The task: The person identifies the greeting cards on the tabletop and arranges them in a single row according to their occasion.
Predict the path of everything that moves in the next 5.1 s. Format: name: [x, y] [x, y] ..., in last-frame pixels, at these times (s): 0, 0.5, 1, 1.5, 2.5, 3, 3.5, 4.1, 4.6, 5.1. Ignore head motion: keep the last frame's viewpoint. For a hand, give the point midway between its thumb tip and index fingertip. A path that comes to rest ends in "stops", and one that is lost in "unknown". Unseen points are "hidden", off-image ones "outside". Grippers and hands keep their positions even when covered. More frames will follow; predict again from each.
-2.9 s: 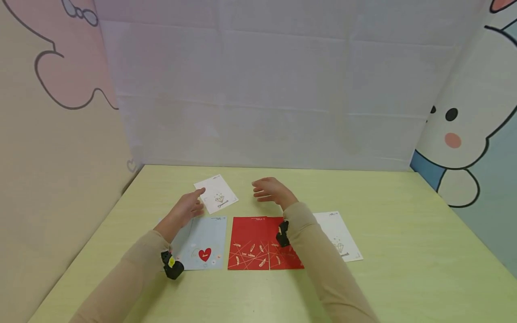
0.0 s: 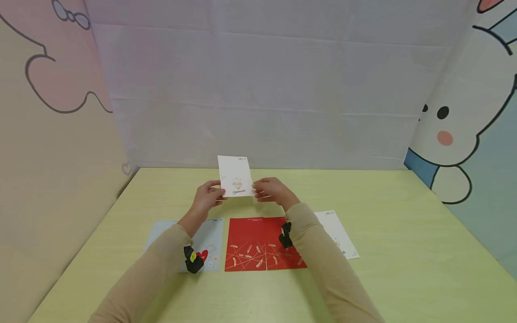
white greeting card with gold diamond heart: [236, 177] [247, 175] [264, 178] [284, 185] [310, 198] [331, 202] [349, 210] [361, 220] [364, 227] [364, 232]
left hand: [222, 186] [232, 185] [250, 186] [269, 191] [296, 202] [316, 206] [334, 215] [346, 230] [349, 239] [347, 249]
right hand: [251, 186] [263, 186] [282, 190] [300, 193] [326, 201] [348, 205] [365, 212] [377, 219] [379, 225] [380, 229]

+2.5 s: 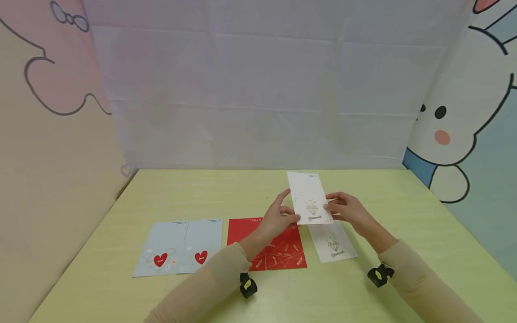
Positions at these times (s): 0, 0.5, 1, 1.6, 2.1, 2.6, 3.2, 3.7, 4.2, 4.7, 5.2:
white greeting card with gold diamond heart: [309, 198] [330, 202] [348, 210] [359, 220] [363, 226] [363, 232] [363, 237] stops
left hand: [295, 202] [315, 206] [333, 215] [345, 230] [348, 239] [346, 248] [350, 251] [352, 249] [353, 255] unknown
right hand: [325, 201] [347, 204] [364, 212] [376, 219] [378, 225] [379, 229] [379, 236] [371, 235] stops

